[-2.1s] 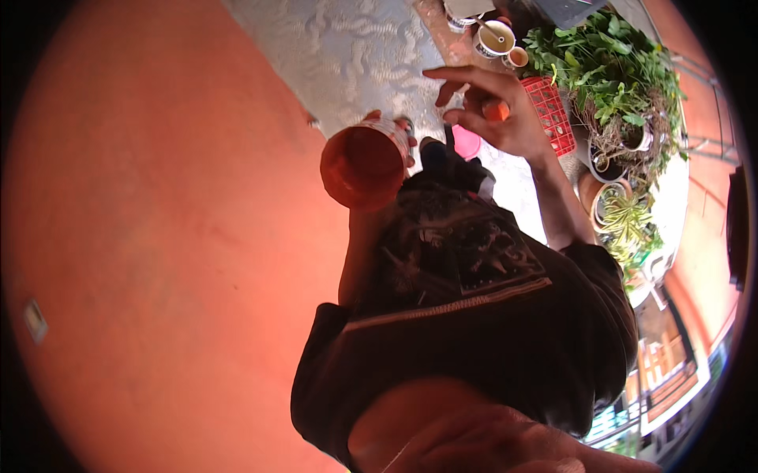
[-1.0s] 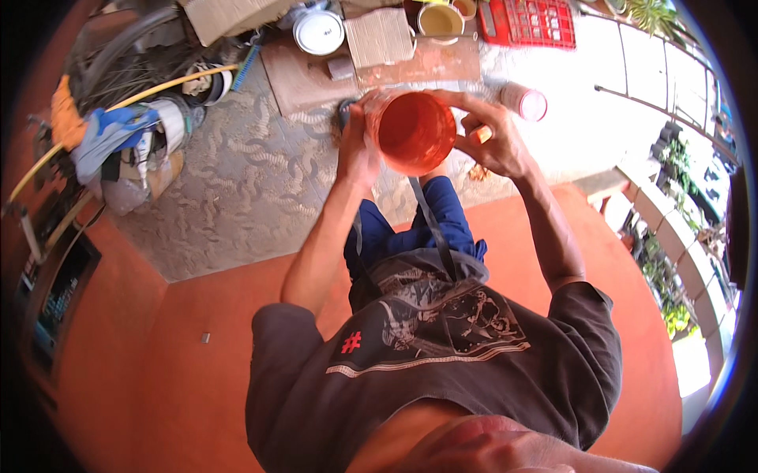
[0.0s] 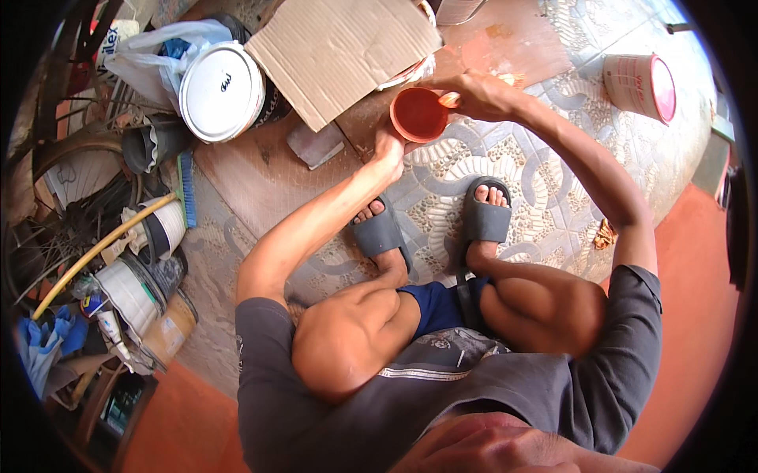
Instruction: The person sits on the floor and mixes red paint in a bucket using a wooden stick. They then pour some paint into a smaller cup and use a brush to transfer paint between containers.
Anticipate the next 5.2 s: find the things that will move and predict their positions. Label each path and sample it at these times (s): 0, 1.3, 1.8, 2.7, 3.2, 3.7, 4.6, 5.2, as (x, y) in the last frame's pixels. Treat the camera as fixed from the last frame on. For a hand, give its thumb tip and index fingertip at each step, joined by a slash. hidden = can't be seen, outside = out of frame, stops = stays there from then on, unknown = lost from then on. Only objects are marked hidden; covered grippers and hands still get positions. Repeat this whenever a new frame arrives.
small round paint container: (419, 115) (444, 130) (447, 112) stops
wooden-handled paintbrush: (452, 99) (483, 108) (448, 105) stops
square cardboard sheet: (341, 50) (341, 50) (346, 40) (232, 119) (236, 109) (243, 112) stops
left hand: (401, 106)/(415, 103) (424, 133)/(406, 114) (278, 116)/(304, 104) (235, 177)/(231, 169) (234, 178)/(247, 161) (363, 135)/(362, 126) (350, 63)/(338, 52) (354, 60)/(341, 49)
right hand: (443, 107)/(417, 85) (527, 80)/(521, 80) (496, 81)/(487, 81) outside (411, 24)/(414, 19) (391, 29)/(402, 20) (395, 7)/(409, 0) (368, 35)/(371, 29)

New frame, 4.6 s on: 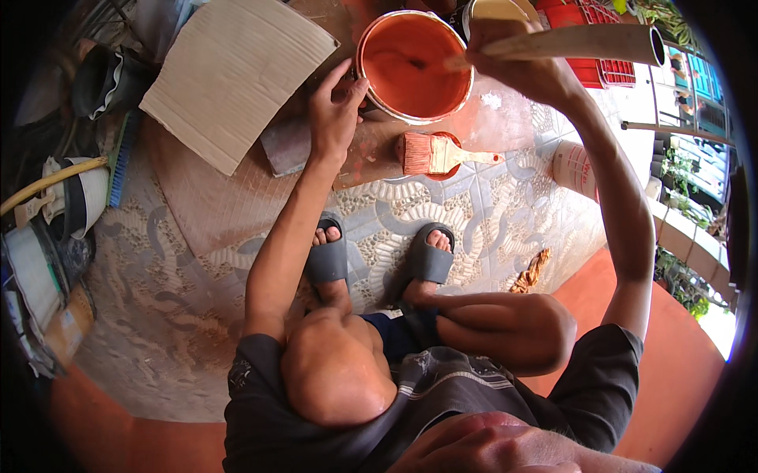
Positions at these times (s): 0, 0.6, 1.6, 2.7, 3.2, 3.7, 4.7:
long off-white stirring stick: (533, 46) (512, 40) (520, 41) (538, 51) (524, 31) (503, 26) (484, 29)
right hand: (464, 56)/(475, 55) (438, 70)/(442, 65) (433, 57)/(443, 49) (448, 81)/(458, 85) (449, 61)/(458, 66) (430, 46)/(434, 49) (430, 56)/(444, 60)

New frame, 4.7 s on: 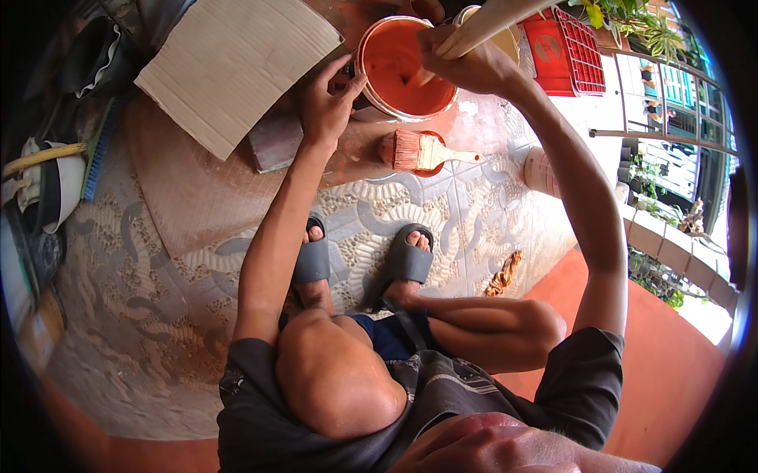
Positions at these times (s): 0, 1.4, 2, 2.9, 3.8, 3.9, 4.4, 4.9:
long off-white stirring stick: (470, 34) (479, 28) (482, 33) (462, 29) (461, 25) (483, 37) (458, 33) (453, 31)
right hand: (421, 54)/(433, 59) (412, 46)/(422, 49) (420, 35)/(428, 38) (429, 36)/(428, 39) (420, 39)/(419, 42) (421, 36)/(426, 40) (421, 44)/(425, 46) (414, 45)/(399, 32)

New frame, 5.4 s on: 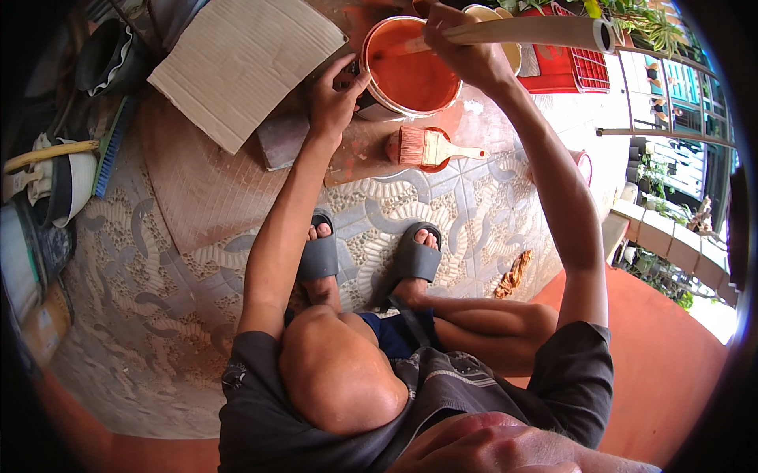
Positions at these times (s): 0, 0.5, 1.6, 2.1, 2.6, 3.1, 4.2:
long off-white stirring stick: (483, 32) (466, 27) (491, 33) (492, 32) (460, 29) (454, 26) (474, 27)
right hand: (421, 31)/(427, 33) (423, 31)/(433, 33) (440, 34)/(443, 40) (444, 29)/(444, 35) (419, 35)/(409, 26) (409, 38)/(409, 37) (426, 38)/(432, 39)

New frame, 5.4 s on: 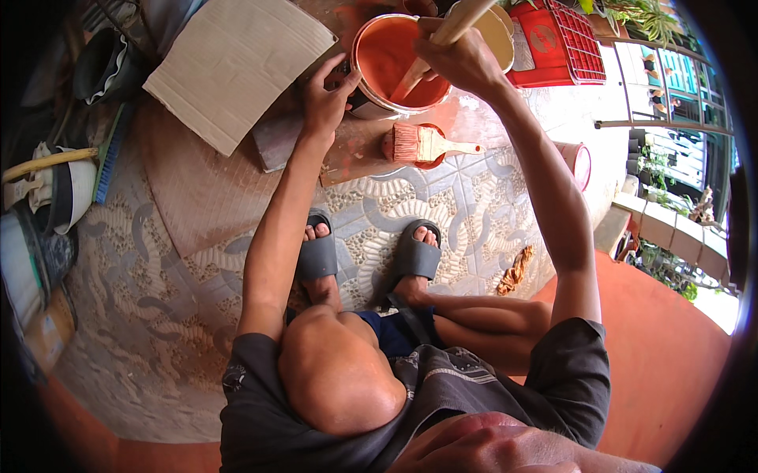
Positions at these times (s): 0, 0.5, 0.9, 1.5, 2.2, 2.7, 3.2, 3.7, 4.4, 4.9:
long off-white stirring stick: (451, 30) (451, 18) (455, 17) (450, 27) (465, 24) (534, 54) (586, 89) outside (323, 10) (367, 28)
left hand: (361, 71)/(346, 57) (362, 71)/(347, 57) (362, 72)/(348, 58) (362, 71)/(347, 58) (362, 71)/(347, 58) (360, 71)/(346, 58) (355, 71)/(338, 57) (396, 28)/(397, 13) (382, 10)/outside (401, 38)/(386, 8)
right hand: (417, 37)/(426, 43) (411, 25)/(411, 24) (413, 20)/(409, 17) (416, 35)/(419, 37) (420, 25)/(427, 30) (517, 28)/(512, 37) (543, 59)/(531, 63) (385, 21)/(389, 23) outside/(441, 9) outside

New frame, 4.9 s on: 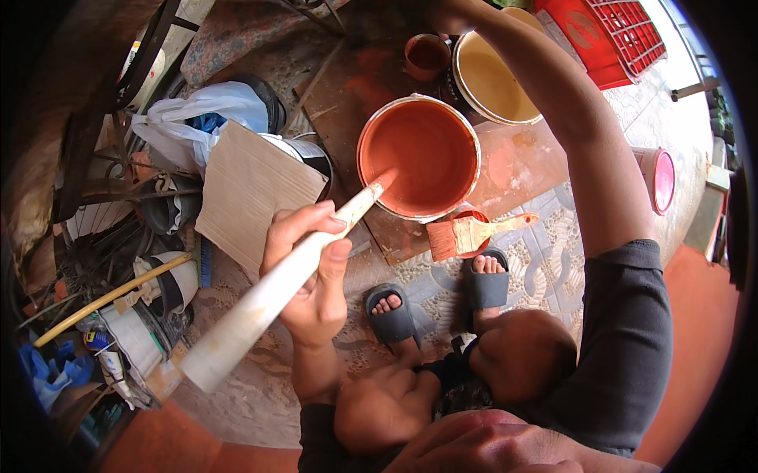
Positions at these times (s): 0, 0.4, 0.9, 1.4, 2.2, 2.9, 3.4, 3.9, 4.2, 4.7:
long off-white stirring stick: (304, 260) (306, 253) (302, 257) (293, 215) (297, 157) (296, 158) (293, 161) (276, 161) (270, 154) (273, 162)
paint-stained mug with handle: (426, 56) (426, 56) (400, 18) (427, 99) (417, 152) (419, 144) (423, 163) (415, 169) (414, 159) (427, 152)
left hand: (346, 239)/(322, 206) (348, 229)/(322, 193) (348, 233)/(329, 201) (341, 220)/(326, 198) (345, 197)/(324, 177) (353, 197)/(330, 181) (349, 199)/(327, 180) (326, 198)/(297, 171) (318, 200)/(276, 170) (499, 253)/(502, 237)
right hand: (432, 19)/(435, 19) (432, 23)/(434, 20) (436, 2)/outside (482, 64)/(488, 64) (440, 153)/(438, 141) (434, 149)/(430, 140) (440, 147)/(432, 140) (442, 144)/(448, 141) (455, 142)/(458, 138) (475, 144)/(466, 139)

